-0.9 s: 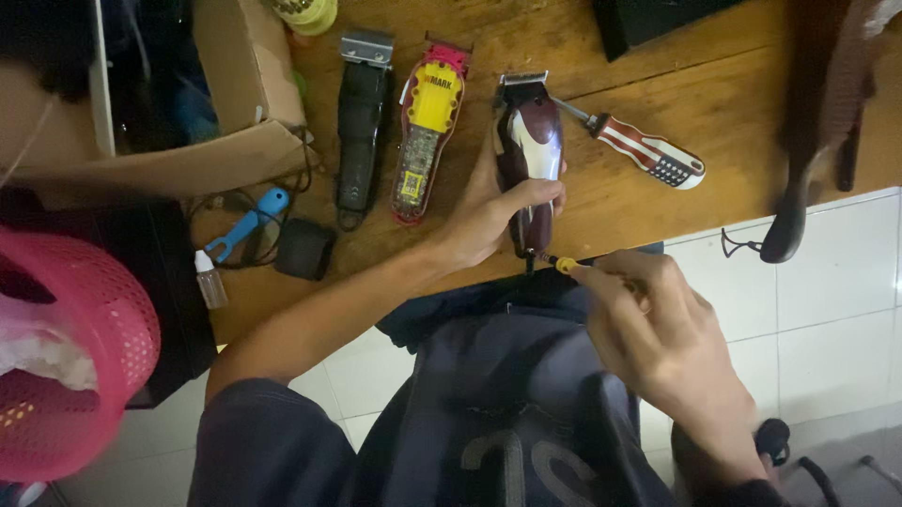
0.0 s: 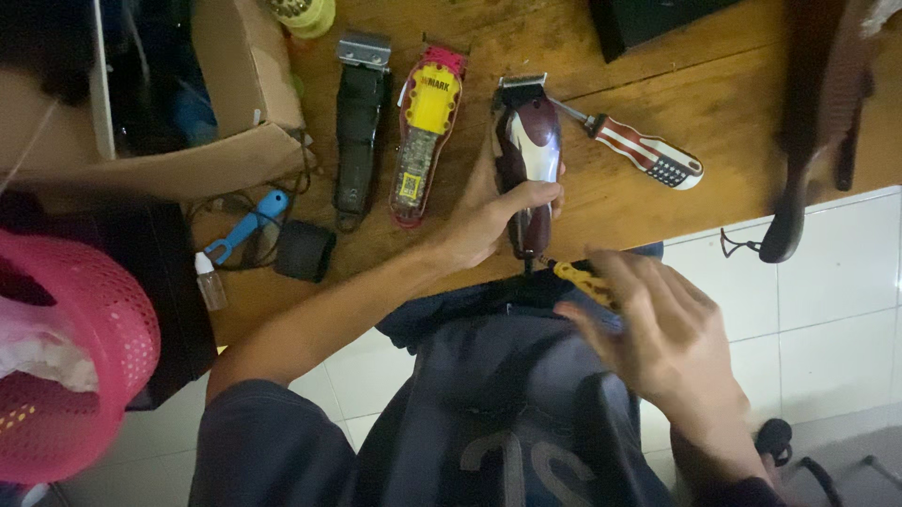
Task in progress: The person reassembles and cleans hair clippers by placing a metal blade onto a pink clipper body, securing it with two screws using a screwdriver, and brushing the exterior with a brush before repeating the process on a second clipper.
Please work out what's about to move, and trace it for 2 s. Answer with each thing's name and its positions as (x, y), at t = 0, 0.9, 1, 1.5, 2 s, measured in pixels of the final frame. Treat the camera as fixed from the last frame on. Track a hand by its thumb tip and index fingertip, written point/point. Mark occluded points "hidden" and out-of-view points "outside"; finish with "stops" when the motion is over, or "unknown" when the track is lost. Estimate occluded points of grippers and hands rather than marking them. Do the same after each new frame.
yellow and black screwdriver: (581, 279) (576, 276) (584, 277) (668, 238) (656, 236)
left hand: (556, 192)/(540, 134) (550, 190)/(533, 130) (552, 190)/(537, 132) (555, 199)/(544, 140) (559, 203)/(555, 184)
right hand: (568, 307)/(595, 256) (582, 290)/(586, 256) (584, 290)/(596, 263) (673, 238)/(710, 224) (654, 238)/(698, 215)

